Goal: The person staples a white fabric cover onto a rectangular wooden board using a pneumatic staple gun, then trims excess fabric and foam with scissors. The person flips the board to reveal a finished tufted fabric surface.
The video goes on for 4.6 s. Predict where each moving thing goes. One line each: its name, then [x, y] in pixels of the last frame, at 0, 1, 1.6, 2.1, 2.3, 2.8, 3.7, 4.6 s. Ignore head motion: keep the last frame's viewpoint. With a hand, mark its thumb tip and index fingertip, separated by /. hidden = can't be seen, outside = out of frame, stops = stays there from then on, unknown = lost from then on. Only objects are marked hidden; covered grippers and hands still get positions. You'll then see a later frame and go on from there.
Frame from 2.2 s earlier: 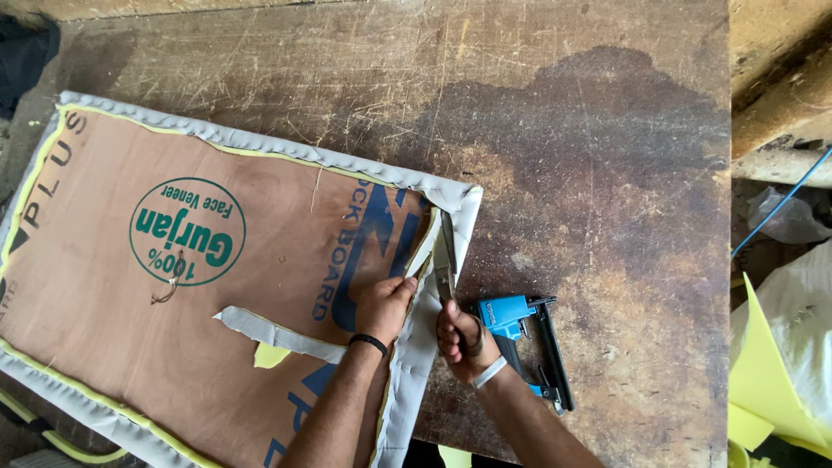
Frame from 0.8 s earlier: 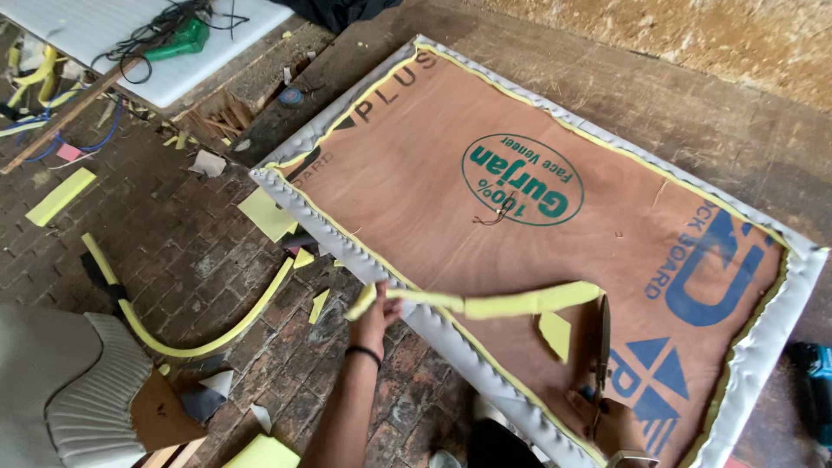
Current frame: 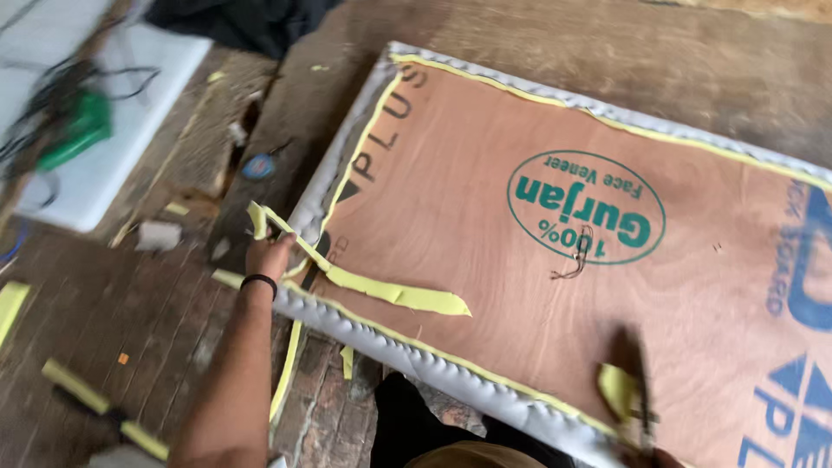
upholstered wooden board: [585, 254] [578, 261] [488, 262] [479, 259] [480, 257] [503, 276] stops
large metal scissors: [642, 409] [608, 376] [381, 370] [345, 390] [322, 383] [339, 389] [333, 347] [346, 348]
long bent fabric and foam strip: [351, 278] [394, 359] [349, 266] [484, 137] [588, 288] [559, 357] stops
short fabric and foam strip: hidden [336, 239] [336, 239] [336, 239] [336, 239] [335, 226] [336, 229] [332, 218]
left hand: [299, 238]/[281, 233] [347, 311]/[349, 309] [330, 193]/[337, 191] [418, 124]/[430, 118] [410, 212]/[461, 169] [347, 313]/[348, 307] stops
right hand: [608, 418]/[623, 431] [562, 397]/[582, 427] [358, 383]/[371, 410] [305, 393]/[310, 426] [286, 393]/[298, 424] [313, 411]/[337, 431] [301, 352]/[333, 374] [313, 352]/[347, 373]

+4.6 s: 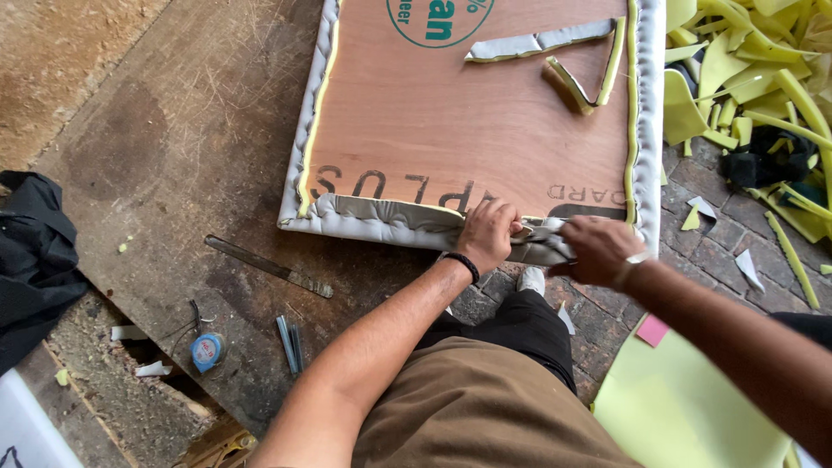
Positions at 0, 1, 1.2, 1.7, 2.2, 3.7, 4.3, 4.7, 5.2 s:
large metal scissors: [543, 235] [459, 235] [440, 237] [428, 233] [407, 237] [382, 243] [456, 273] [545, 275] [536, 263]
short fabric and foam strip: [416, 213] [396, 211] [393, 218] [405, 213] [431, 202] [420, 164] [482, 127] [536, 78] [535, 31]
left hand: [513, 218]/[512, 226] [513, 216]/[513, 222] [507, 214]/[512, 218] [512, 198]/[522, 201] [439, 189]/[426, 159] [383, 163]/[381, 182] [415, 138]/[412, 163] [513, 130]/[502, 101] [517, 111]/[511, 69]
right hand: [547, 271]/[568, 234] [495, 238]/[507, 235] [479, 241]/[489, 240] [449, 240]/[456, 237] [422, 247]/[426, 231] [395, 270]/[407, 263] [455, 306]/[479, 310] [540, 310]/[552, 326] [549, 294]/[560, 295]

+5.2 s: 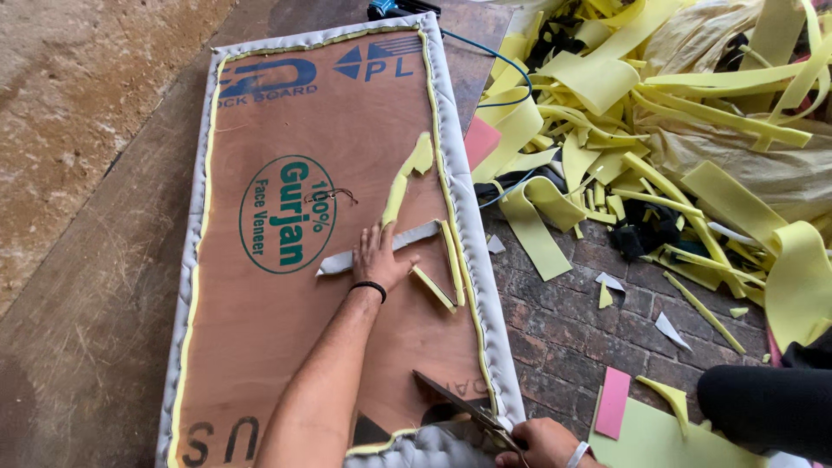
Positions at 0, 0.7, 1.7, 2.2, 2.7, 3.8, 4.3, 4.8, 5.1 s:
upholstered wooden board: [335, 227] [335, 227] [335, 227] [334, 207] [330, 191] [335, 194] [333, 204] stops
large metal scissors: [478, 416] [508, 375] [487, 262] hidden hidden [540, 113] [481, 132] [406, 107] [386, 103]
long bent fabric and foam strip: [422, 241] [470, 224] hidden hidden hidden hidden hidden hidden hidden
short fabric and foam strip: [398, 192] [442, 191] hidden hidden hidden hidden hidden hidden hidden
left hand: [411, 258]/[392, 224] [475, 259]/[463, 235] [527, 155]/[525, 139] [227, 203]/[197, 218] [197, 183]/[178, 211] [470, 218]/[460, 207] [434, 195]/[399, 192] [295, 238]/[257, 253] [368, 166]/[329, 171]
right hand: [498, 458]/[515, 448] [527, 409]/[541, 395] [516, 275]/[519, 272] unknown

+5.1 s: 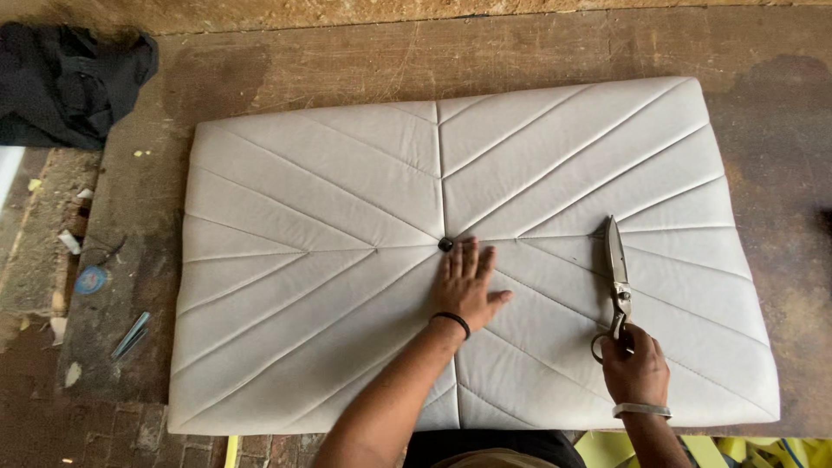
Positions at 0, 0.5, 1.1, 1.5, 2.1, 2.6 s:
left hand: [502, 294]/[482, 246] [456, 341]/[443, 307] [442, 248]/[442, 240] [443, 243]/[442, 242] [445, 246]/[440, 244] [406, 306]/[402, 274]
right hand: [602, 345]/[617, 337] [520, 317]/[521, 300] [455, 250]/[455, 241] [455, 253]/[454, 243] [454, 250]/[453, 241] [482, 334]/[476, 319]

